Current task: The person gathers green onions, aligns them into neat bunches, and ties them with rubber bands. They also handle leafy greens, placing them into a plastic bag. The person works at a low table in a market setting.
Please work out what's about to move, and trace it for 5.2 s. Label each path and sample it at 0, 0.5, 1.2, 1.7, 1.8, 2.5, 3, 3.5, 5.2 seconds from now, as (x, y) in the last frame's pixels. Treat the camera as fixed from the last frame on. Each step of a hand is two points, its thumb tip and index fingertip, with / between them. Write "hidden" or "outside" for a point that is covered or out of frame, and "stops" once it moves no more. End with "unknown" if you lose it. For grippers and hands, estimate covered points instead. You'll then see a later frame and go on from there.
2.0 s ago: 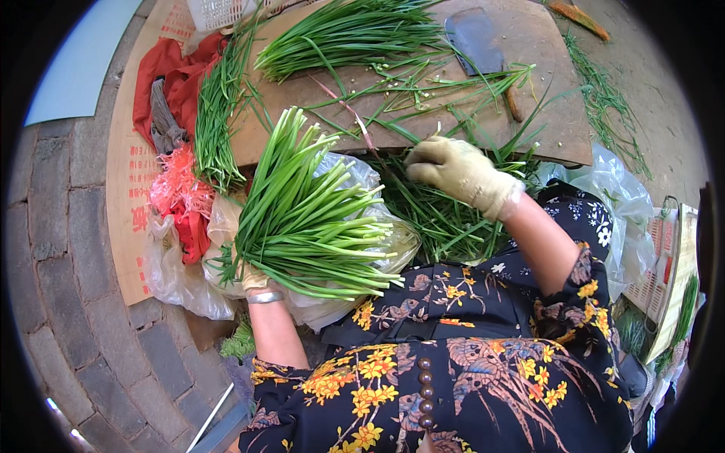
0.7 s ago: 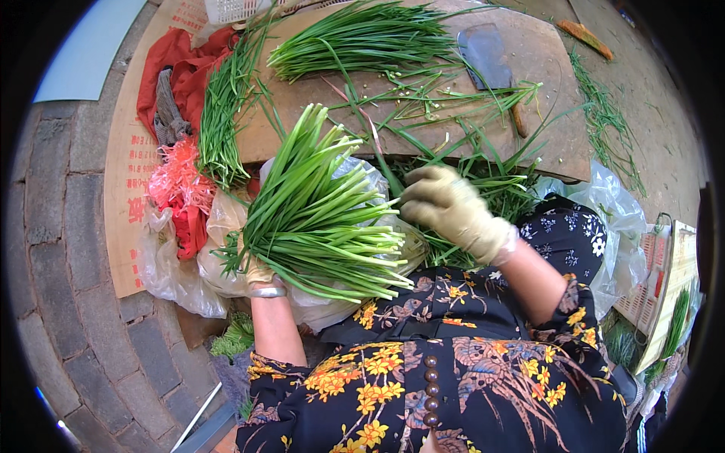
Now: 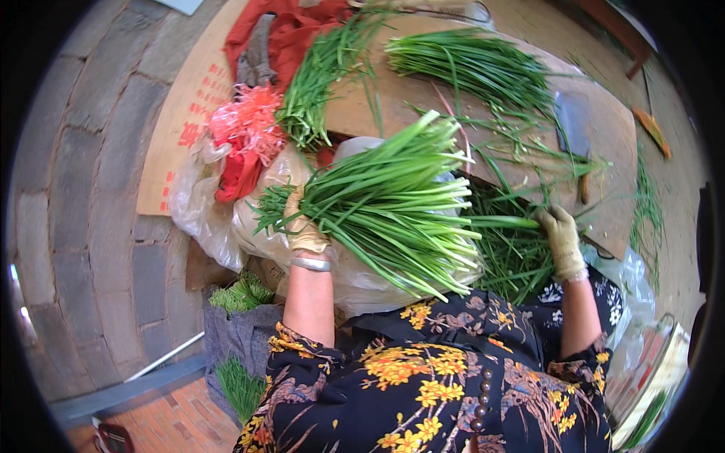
bunch of green onions with trimmed pale ends: (374, 204) (324, 180) (645, 278) (653, 306) (660, 310) (564, 223) (524, 200) (524, 197) (509, 177)
left hand: (298, 186)/(311, 183) (317, 136)/(304, 107) unknown
right hand: (539, 215)/(537, 215) (351, 228)/(316, 126) (691, 290)/(699, 262) unknown

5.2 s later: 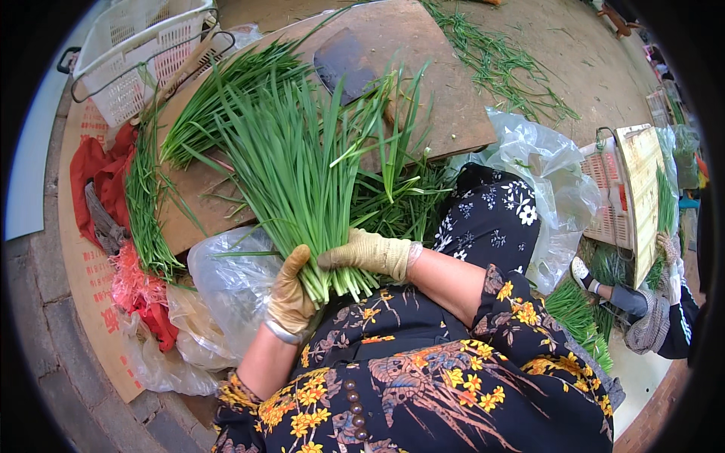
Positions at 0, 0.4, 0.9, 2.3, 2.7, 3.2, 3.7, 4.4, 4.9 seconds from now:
bunch of green onions with trimmed pale ends: (300, 187) (310, 195) (297, 187) (291, 182) (296, 178) (293, 180) stops
handful of loose green leaf scraps: (394, 130) (394, 130) (394, 130) (394, 130) (408, 147) (419, 146) (466, 88) (460, 52) (359, 119)
left hand: (303, 247)/(317, 227) (302, 247)/(328, 229) (274, 246)/(324, 221) (273, 234)/(323, 214) (271, 235)/(322, 213) (273, 235)/(327, 215) (276, 238)/(324, 220) (276, 240)/(320, 222) (277, 234)/(326, 217)
right hand: (315, 269)/(305, 240) (328, 246)/(328, 222) (312, 241)/(323, 213) (534, 153)/(533, 151) (408, 185)/(411, 179) (412, 181)/(416, 175) (464, 105)/(462, 105) (480, 82)/(483, 76) (376, 176)/(396, 123)

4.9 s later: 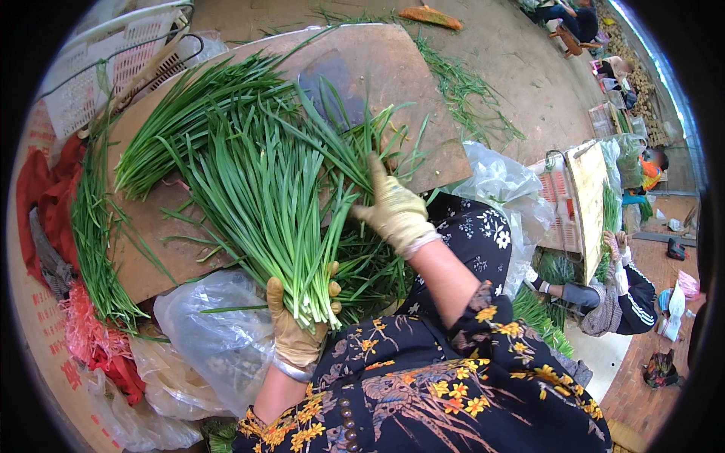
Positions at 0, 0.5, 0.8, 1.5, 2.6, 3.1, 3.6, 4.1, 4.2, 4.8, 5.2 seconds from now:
handful of loose green leaf scraps: (351, 153) (365, 148) (445, 62) hidden hidden hidden hidden hidden hidden hidden hidden
left hand: (265, 279)/(315, 257) (267, 279)/(315, 260) (264, 284)/(312, 263) (265, 294)/(320, 272) (271, 268)/(321, 247) (273, 272)/(322, 247) (282, 272)/(324, 253) (287, 270)/(318, 249) stops
right hand: (358, 210)/(378, 156) (420, 172)/(393, 133) (497, 85)/(474, 53) (380, 48)/(360, 46) (453, 128)/(446, 136) (348, 291)/(347, 292) (340, 298)/(345, 297) (337, 273)/(338, 266) (341, 273)/(342, 260) (341, 289)/(335, 282) (380, 316)/(355, 300)

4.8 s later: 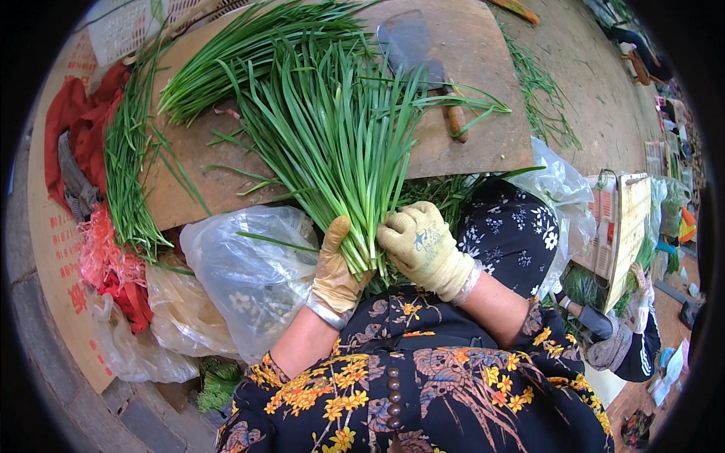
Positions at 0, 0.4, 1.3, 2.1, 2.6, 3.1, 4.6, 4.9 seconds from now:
bunch of green onions with trimmed pale ends: (340, 153) (337, 156) (554, 104) (487, 91) (377, 30) (240, 50) (243, 45) (252, 54)
left hand: (338, 218)/(368, 199) (332, 216)/(371, 202) (447, 195)/(444, 101) (413, 135)/(388, 85) (296, 33)/(291, 5) (197, 87)/(196, 68) (220, 29)/(198, 37) (224, 38)/(214, 62)
right hand: (386, 249)/(383, 241) (420, 286)/(399, 264) (472, 190)/(462, 135) (397, 154)/(405, 129) (326, 56)/(293, 53) (203, 133)/(167, 97) (210, 106)/(202, 64) (235, 117)/(206, 74)

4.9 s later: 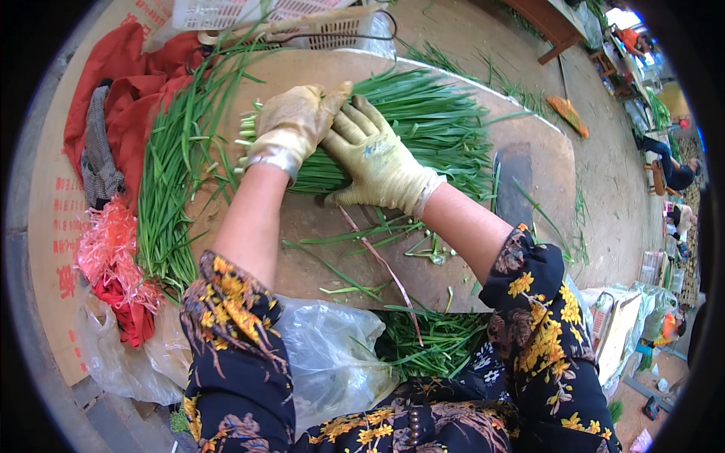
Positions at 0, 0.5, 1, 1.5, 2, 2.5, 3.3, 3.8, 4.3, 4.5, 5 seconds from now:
bunch of untrimmed leafy green onions: hidden hidden hidden hidden hidden (477, 317) (543, 340) (568, 389) (607, 356) (476, 299) (510, 319)
large clear plastic bag of greens: (575, 311) (575, 311) (575, 311) (575, 311) (575, 311) (552, 344) (573, 355) stops
left hand: (351, 88)/(316, 102) (347, 100)/(308, 99) (313, 84)/(283, 85) (544, 283)/(555, 244) (536, 322)/(551, 296) (556, 337)/(566, 310) (538, 387)/(540, 369) (578, 405)/(572, 384) (556, 421)/(581, 367) (472, 337)/(473, 321) (473, 375)/(481, 320)
right hand: (332, 193)/(318, 126) (446, 146)/(465, 112) (589, 312)/(606, 297) (513, 345)/(514, 337) (497, 328)/(497, 320) (455, 343)/(468, 331) (539, 347)/(534, 333) (569, 395)/(565, 375) (578, 382)/(590, 350) (492, 318)/(490, 293) (516, 334)/(501, 300)

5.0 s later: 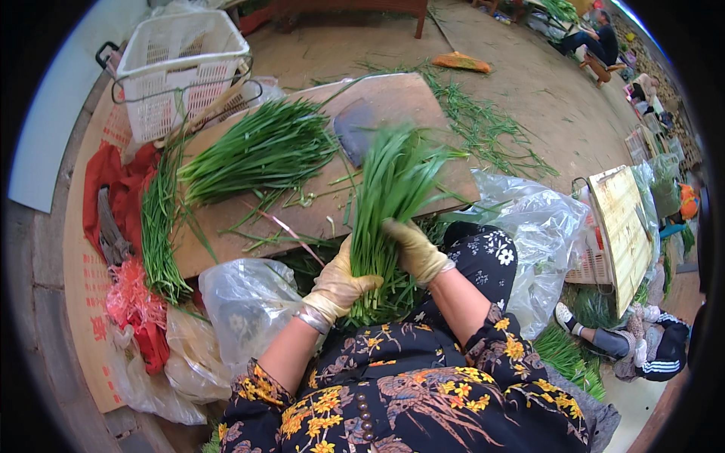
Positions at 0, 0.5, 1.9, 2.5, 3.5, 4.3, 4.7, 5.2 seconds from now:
bunch of untrimmed leafy green onions: (385, 215) (345, 55) (321, 161) (429, 184) (308, 221) (283, 223) (319, 285) (352, 249)
left hand: (384, 282)/(366, 230) (377, 123)/(354, 64) (291, 25)/(324, 16) outside/(383, 85) (164, 111)/(156, 144) (194, 156)/(214, 142) (205, 205)/(214, 197) (216, 141)/(213, 116)
right hand: (389, 220)/(373, 207) (344, 161)/(361, 81) (424, 241)/(381, 206) (387, 211)/(346, 207) (347, 234)/(315, 232) (441, 183)/(465, 130) (340, 359)/(301, 228) (371, 284)/(363, 265)

